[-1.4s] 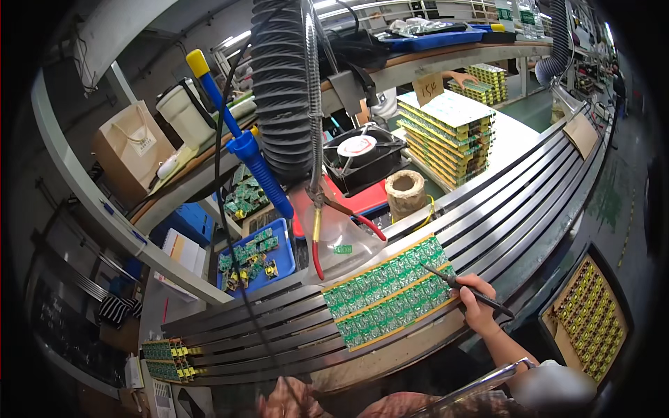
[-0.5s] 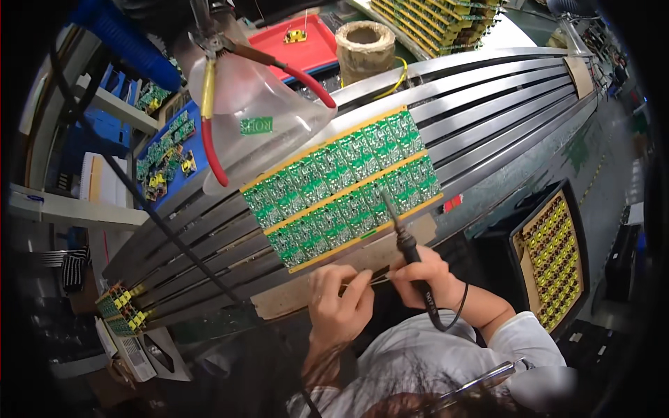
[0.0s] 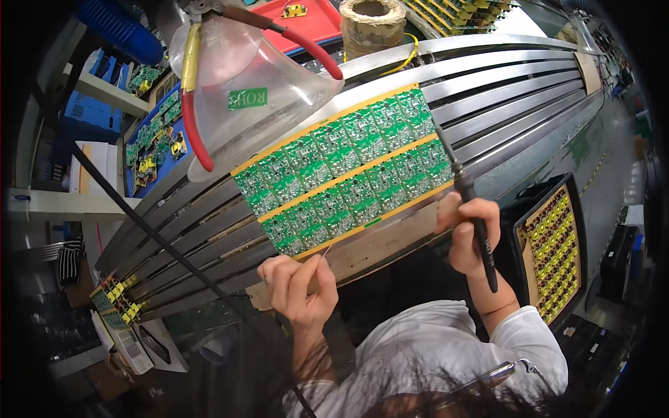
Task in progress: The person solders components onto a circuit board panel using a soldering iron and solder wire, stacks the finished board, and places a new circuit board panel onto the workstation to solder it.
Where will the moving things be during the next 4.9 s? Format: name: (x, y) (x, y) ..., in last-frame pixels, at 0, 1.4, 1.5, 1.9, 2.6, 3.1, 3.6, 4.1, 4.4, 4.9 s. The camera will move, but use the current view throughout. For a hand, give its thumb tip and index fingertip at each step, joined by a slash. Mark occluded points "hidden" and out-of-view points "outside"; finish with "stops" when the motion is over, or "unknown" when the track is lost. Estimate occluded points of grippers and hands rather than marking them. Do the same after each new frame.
black soldering iron: (469, 201) (532, 133) (523, 137) (545, 138) (544, 144) (496, 194) (432, 245) (423, 234) (434, 222) (442, 207)
thin solder wire: (325, 253) (314, 228) (311, 228) (311, 230) (304, 238) (326, 250) (336, 232) (342, 222) (348, 219) (344, 226)
green circuit board panel with yellow edges: (345, 173) (350, 167) (348, 169) (350, 168) (348, 166) (351, 169) (351, 169) (355, 173) (355, 176) (360, 178)
left hand: (318, 261)/(321, 259) (305, 248)/(309, 247) (304, 248)/(309, 248) (302, 248)/(307, 244) (304, 250)/(308, 251) (309, 261)/(319, 261) (321, 247)/(326, 245) (326, 238)/(330, 238) (332, 235)/(336, 234) (331, 241)/(335, 240)
right hand: (440, 229)/(454, 211) (498, 286)/(526, 111) (502, 279)/(527, 114) (519, 246)/(530, 117) (553, 217)/(554, 135) (505, 240)/(491, 194) (430, 259)/(421, 234) (420, 251)/(411, 229) (436, 238)/(416, 216) (445, 228)/(425, 200)

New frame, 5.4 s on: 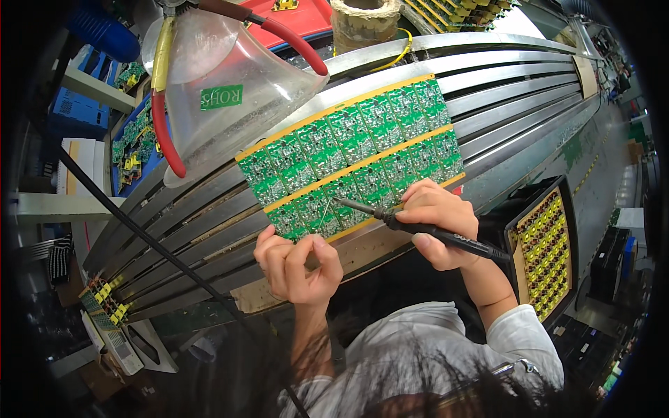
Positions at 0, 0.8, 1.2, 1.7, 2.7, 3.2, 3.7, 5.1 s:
black soldering iron: (416, 226) (439, 242) (428, 248) (438, 249) (434, 254) (410, 259) (404, 269) (405, 268)
thin solder wire: (321, 222) (346, 239) (342, 239) (350, 239) (342, 241) (323, 253) stops
left hand: (312, 239)/(315, 238) (331, 254)/(334, 258) (329, 254)/(332, 258) (337, 254)/(339, 255) (333, 253)/(336, 253) (313, 269)/(315, 267) (321, 265)/(322, 265) (312, 270)/(312, 272)
right hand: (409, 241)/(396, 222) (437, 254)/(425, 239) (426, 261)/(415, 246) (433, 265)/(424, 249) (429, 269)/(422, 252) (410, 275)/(399, 259) (400, 283)/(391, 268) (401, 284)/(393, 267)

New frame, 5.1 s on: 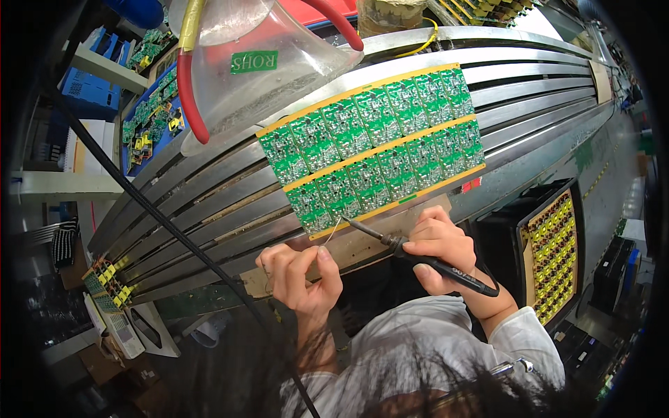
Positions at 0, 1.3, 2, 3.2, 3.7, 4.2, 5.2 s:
black soldering iron: (414, 252) (429, 220) (402, 232) (469, 156) (382, 241) (403, 234) (408, 234)
thin solder wire: (331, 234) (325, 214) (328, 194) (300, 219) (304, 222) (302, 218) (325, 213)
green circuit board panel with yellow edges: (376, 148) (382, 146) (392, 147) stops
left hand: (318, 250)/(319, 252) (312, 228)/(314, 229) (316, 209)/(315, 208) (290, 233)/(290, 233) (294, 236)/(296, 236) (293, 232)/(294, 231) (314, 225)/(317, 224)
right hand: (409, 269)/(402, 251) (425, 237)/(415, 216) (391, 245)/(385, 223) (461, 173)/(448, 141) (380, 255)/(366, 236) (395, 252)/(384, 229) (402, 248)/(391, 231)

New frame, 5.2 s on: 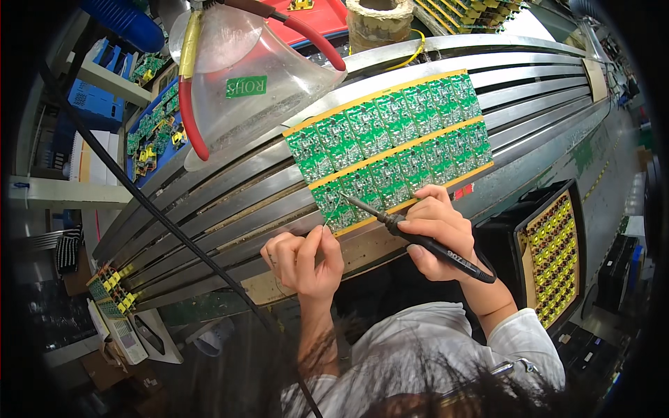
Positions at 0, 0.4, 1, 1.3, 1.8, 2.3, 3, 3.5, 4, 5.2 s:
black soldering iron: (412, 233) (425, 226) (422, 244) (416, 255) (408, 263) (448, 221) (431, 52) (485, 101) (461, 105) (442, 106)
thin solder wire: (330, 216) (323, 222) (333, 242) (334, 239) (324, 241) (318, 204) (299, 160) hidden hidden hidden
green circuit board panel with yellow edges: (395, 149) (395, 149) (395, 149) (395, 149) (395, 149) (395, 149) (395, 149) (398, 160) (391, 165) (386, 157)
left hand: (319, 229)/(323, 227) (316, 232)/(317, 231) (321, 255)/(323, 255) (323, 257)/(324, 256) (316, 255)/(317, 255) (302, 221)/(307, 219) (290, 178)/(289, 172) (299, 180)/(299, 179) (291, 178)/(291, 173) (279, 175)/(280, 171)
right hand: (406, 248)/(396, 230) (416, 243)/(410, 225) (419, 258)/(411, 243) (412, 269)/(403, 255) (405, 274)/(395, 259) (447, 241)/(440, 219) (440, 64)/(425, 32) (466, 160)/(472, 124) (475, 185)/(466, 128) (468, 159)/(450, 126)

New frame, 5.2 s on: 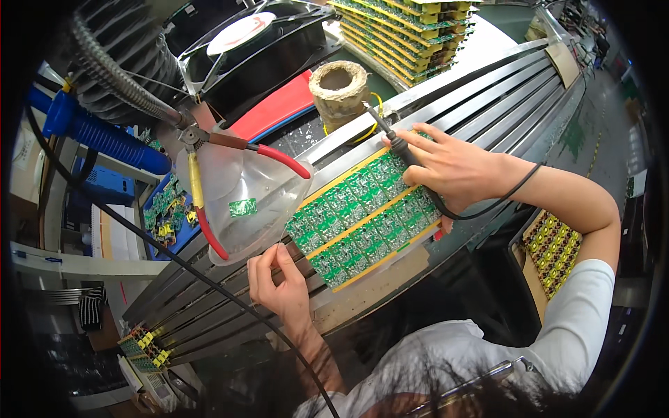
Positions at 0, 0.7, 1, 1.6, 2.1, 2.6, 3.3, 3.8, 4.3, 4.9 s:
black soldering iron: (409, 159) (608, 190) (584, 87) outside (453, 57) (474, 165) (464, 172) (457, 177) (457, 180) (412, 224)
green circuit board panel with yellow edges: (366, 217) (545, 153) (529, 26) outside outside outside outside outside outside hidden
green circuit board panel with yellow edges: (142, 351) (142, 351) (142, 351) (142, 351) (142, 351) (125, 352) (122, 349) (146, 340) (216, 297) (296, 253)
left hand: (279, 249)/(279, 246) (268, 244)/(269, 242) (266, 245)/(266, 243) (262, 244)/(263, 243) (247, 281)/(247, 287) (134, 345)/(118, 346) (137, 340)/(114, 334) (180, 319)/(141, 309) (163, 347)/(158, 337) (241, 314)/(223, 295)
right hand: (442, 200)/(417, 177) (563, 234)/(597, 191) (548, 108)/(577, 69) outside (430, 15)/outside (442, 179)/(457, 177) (431, 179)/(445, 175) (427, 181)/(442, 175) (424, 186)/(443, 178) (375, 251)/(400, 238)

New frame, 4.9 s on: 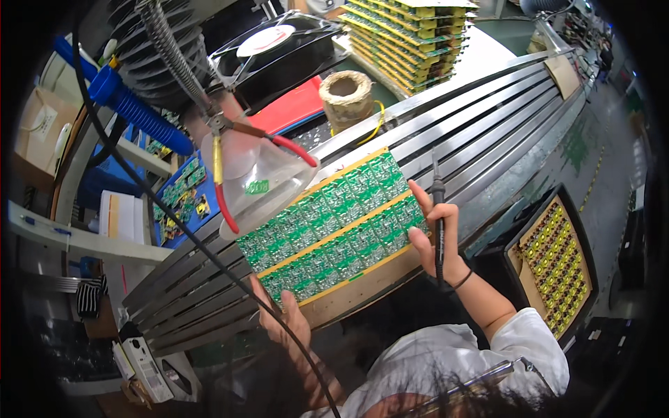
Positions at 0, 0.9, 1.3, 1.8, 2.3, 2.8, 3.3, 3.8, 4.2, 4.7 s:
black soldering iron: (439, 209) (440, 241) (481, 198) (444, 208) (434, 198) (443, 150) (427, 123) (473, 227) (473, 255) (457, 265)
thin solder wire: hidden (409, 270) (381, 261) (349, 251) (349, 248) (345, 249) (359, 246) (379, 237) (384, 267) (367, 276)
left hand: (277, 293)/(259, 276) (396, 275)/(398, 268) (376, 267)/(379, 263) (335, 267)/(336, 265) (339, 264)/(340, 262) (334, 265)/(336, 262) (346, 260)/(349, 257) (368, 256)/(373, 254) (371, 280)/(376, 279) (355, 289)/(358, 288)
right hand: (406, 234)/(429, 220) (415, 261)/(431, 264) (458, 224)/(472, 211) (446, 218)/(431, 208) (437, 209)/(421, 203) (431, 168)/(412, 160) (421, 135)/(409, 116) (470, 232)/(464, 219) (468, 265)/(462, 253) (451, 276)/(445, 264)

